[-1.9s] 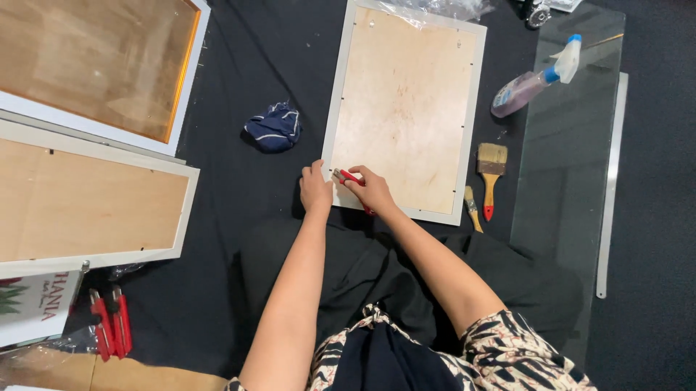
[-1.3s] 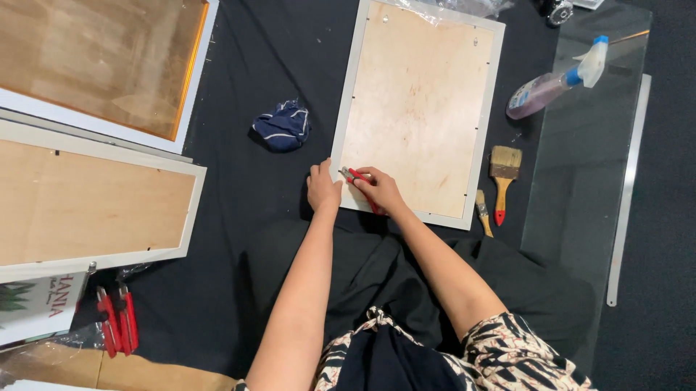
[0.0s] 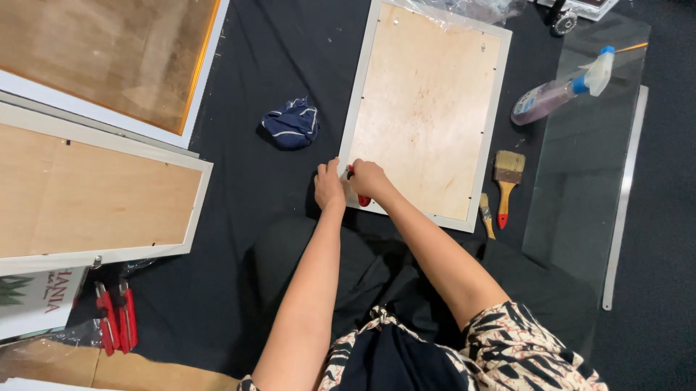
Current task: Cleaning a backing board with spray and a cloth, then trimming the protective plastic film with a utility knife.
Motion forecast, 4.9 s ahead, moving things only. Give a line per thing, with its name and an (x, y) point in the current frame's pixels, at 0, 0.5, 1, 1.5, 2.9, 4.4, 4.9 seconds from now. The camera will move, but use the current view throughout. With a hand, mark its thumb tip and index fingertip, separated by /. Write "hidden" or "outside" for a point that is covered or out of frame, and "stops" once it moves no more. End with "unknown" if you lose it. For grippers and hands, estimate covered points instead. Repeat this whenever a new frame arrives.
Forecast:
red utility knife: (358, 186) (346, 188) (382, 129) (378, 116) hidden (461, 148) (451, 146)
left hand: (342, 181)/(336, 162) (341, 184)/(336, 169) (364, 179)/(363, 134) (351, 173)/(362, 135) (350, 165)/(354, 142) (407, 202)/(404, 156) (408, 201)/(404, 157)
right hand: (352, 178)/(355, 171) (333, 160)/(340, 166) (381, 126)/(386, 118) (378, 111)/(380, 105) (345, 93)/(344, 97) (451, 149)/(470, 146) (450, 138)/(469, 144)

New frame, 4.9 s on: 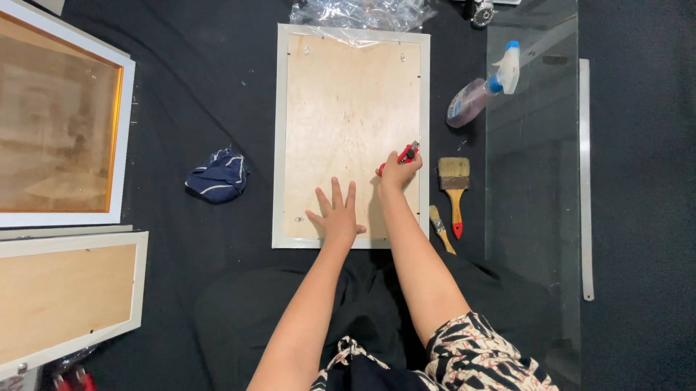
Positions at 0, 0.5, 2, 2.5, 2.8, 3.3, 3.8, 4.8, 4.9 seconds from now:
red utility knife: (400, 159) (412, 160) (404, 226) (405, 226) (403, 223) (421, 229) (443, 225) (402, 103) (403, 99)
left hand: (364, 228)/(351, 184) (364, 228)/(351, 182) (373, 240)/(369, 196) (373, 240)/(369, 196) (373, 240)/(369, 196) (373, 238)/(368, 195) (372, 238)/(367, 194) (332, 178)/(319, 157) (332, 178)/(319, 156)
right hand: (396, 151)/(417, 153) (410, 154)/(420, 153) (394, 228)/(416, 216) (392, 227)/(419, 214) (399, 217)/(422, 212) (419, 217)/(425, 210) (444, 215)/(434, 222) (398, 98)/(412, 93) (399, 94)/(412, 91)

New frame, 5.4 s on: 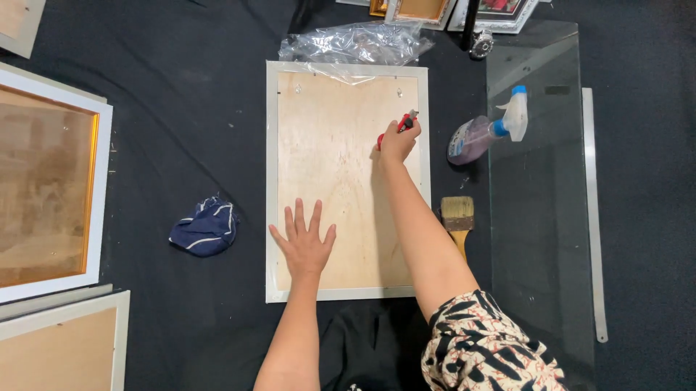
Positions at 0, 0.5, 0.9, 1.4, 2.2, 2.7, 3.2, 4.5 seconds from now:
red utility knife: (400, 128) (401, 123) (438, 123) (435, 129) (418, 94) (418, 93) (428, 84) (336, 89)
right hand: (397, 121)/(414, 120) (408, 112)/(417, 116) (441, 111)/(433, 115) (439, 117)/(426, 123) (419, 104)/(422, 87) (417, 103)/(420, 84) (424, 86)/(430, 72) (334, 94)/(334, 78)

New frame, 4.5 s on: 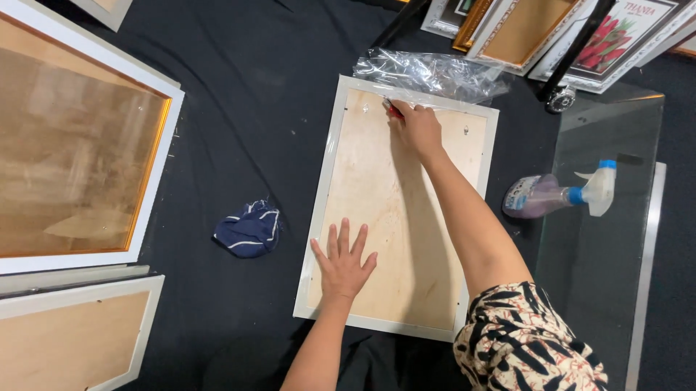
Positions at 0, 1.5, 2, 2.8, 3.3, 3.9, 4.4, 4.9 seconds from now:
red utility knife: (396, 113) (419, 77) (396, 135) (384, 118) (381, 111) (376, 107) (394, 127) (415, 150)
left hand: (375, 253)/(366, 226) (375, 251)/(363, 222) (373, 254)/(364, 226) (359, 256)/(341, 226) (361, 258)/(339, 226) (360, 257)/(338, 226) (359, 257)/(338, 225) (354, 257)/(332, 226)
right hand: (393, 118)/(395, 102) (405, 79)/(410, 78) (392, 135)/(393, 128) (384, 123)/(389, 117) (382, 117)/(387, 108) (376, 115)/(379, 107) (355, 98)/(356, 99) (412, 159)/(424, 152)

